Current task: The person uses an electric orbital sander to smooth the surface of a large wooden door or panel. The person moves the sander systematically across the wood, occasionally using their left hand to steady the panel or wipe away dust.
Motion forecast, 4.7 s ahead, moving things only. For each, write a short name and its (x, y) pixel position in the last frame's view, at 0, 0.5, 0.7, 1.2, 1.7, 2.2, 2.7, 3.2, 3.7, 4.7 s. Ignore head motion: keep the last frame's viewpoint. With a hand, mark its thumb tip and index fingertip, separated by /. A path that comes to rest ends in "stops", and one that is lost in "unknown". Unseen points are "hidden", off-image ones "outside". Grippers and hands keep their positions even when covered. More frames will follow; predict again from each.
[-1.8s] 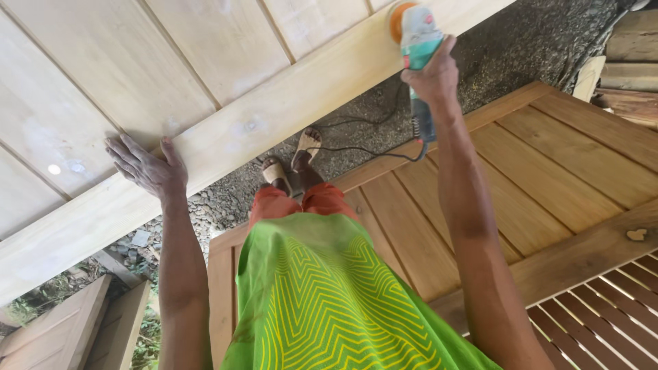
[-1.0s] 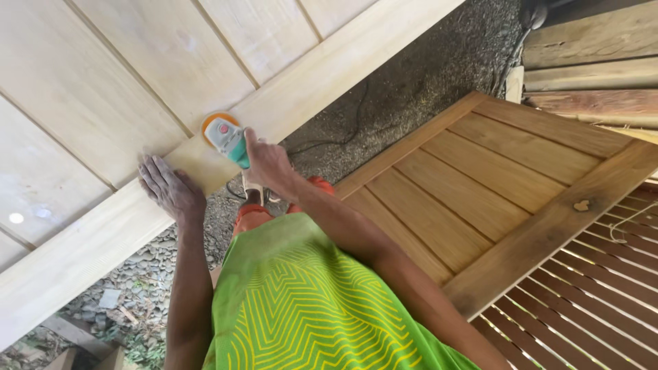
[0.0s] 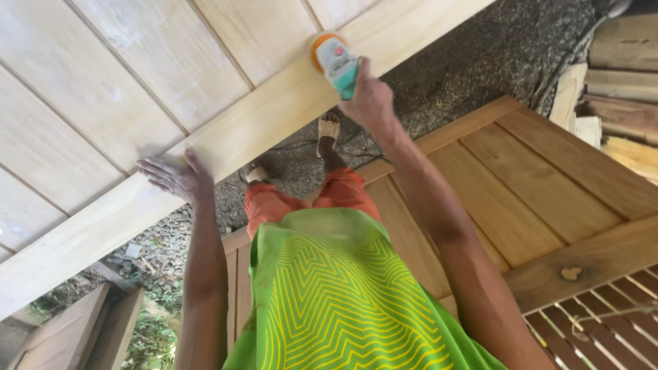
teal electric sander with orange disc: (344, 78) (468, 8) (466, 17) (301, 124) (193, 205) (269, 153) (355, 90) (469, 19) outside outside
left hand: (188, 149)/(144, 160) (186, 145)/(140, 166) (228, 133)/(183, 146) (300, 142)/(308, 134) (192, 212)/(209, 194) (271, 159)/(284, 150) (360, 93)/(366, 89) (409, 57)/(387, 56) (304, 76)/(256, 83) (322, 67)/(272, 68)
right hand: (346, 97)/(364, 60) (454, 23)/outside (456, 37)/outside (299, 138)/(312, 109) (211, 212)/(193, 182) (273, 163)/(278, 139) (360, 101)/(369, 72) (459, 40)/(486, 4) outside (511, 21)/outside

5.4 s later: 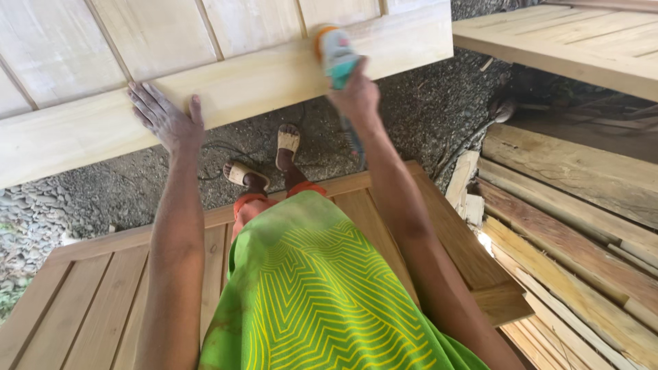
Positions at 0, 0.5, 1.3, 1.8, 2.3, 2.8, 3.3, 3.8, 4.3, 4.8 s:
teal electric sander with orange disc: (342, 72) (385, 63) (323, 91) (137, 151) (181, 137) (144, 147) outside (104, 165) (284, 110) (410, 80)
left hand: (196, 93)/(142, 85) (181, 105)/(119, 104) (302, 120)/(306, 116) (132, 162)/(156, 151) (172, 149)/(203, 147) (137, 156)/(171, 155) outside/(13, 182) (96, 174)/(134, 164) (285, 115)/(296, 114) (390, 88)/(378, 90)
right hand: (336, 84)/(361, 59) (373, 75)/(402, 52) (311, 103)/(340, 85) (149, 164)/(151, 131) (187, 149)/(199, 123) (137, 167)/(152, 132) (10, 210)/(5, 172) (119, 182)/(122, 145) (276, 121)/(302, 98) (394, 91)/(428, 70)

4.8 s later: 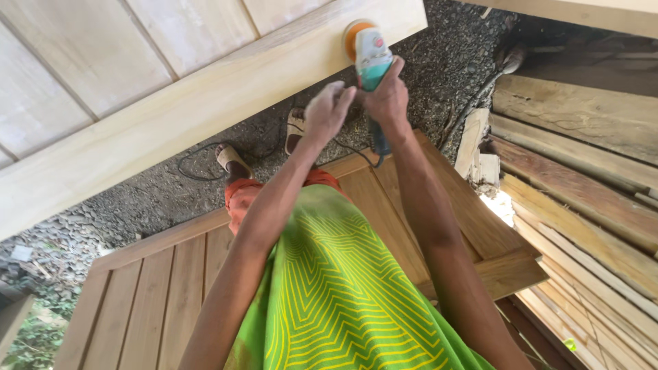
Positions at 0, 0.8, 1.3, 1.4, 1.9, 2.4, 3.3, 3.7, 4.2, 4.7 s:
teal electric sander with orange disc: (375, 74) (302, 88) (166, 126) (141, 138) (126, 138) (332, 71) outside outside outside outside
left hand: (352, 90)/(344, 89) (207, 110)/(156, 108) (174, 146)/(193, 145) (152, 151)/(170, 145) (143, 151)/(160, 145) (271, 109)/(222, 85) (284, 72)/(220, 62) (266, 22)/(208, 41) outside/(268, 32) outside
right hand: (360, 88)/(393, 60) (303, 108)/(321, 66) (183, 144)/(179, 103) (162, 154)/(151, 115) (147, 156)/(137, 114) (328, 87)/(350, 49) outside outside outside outside

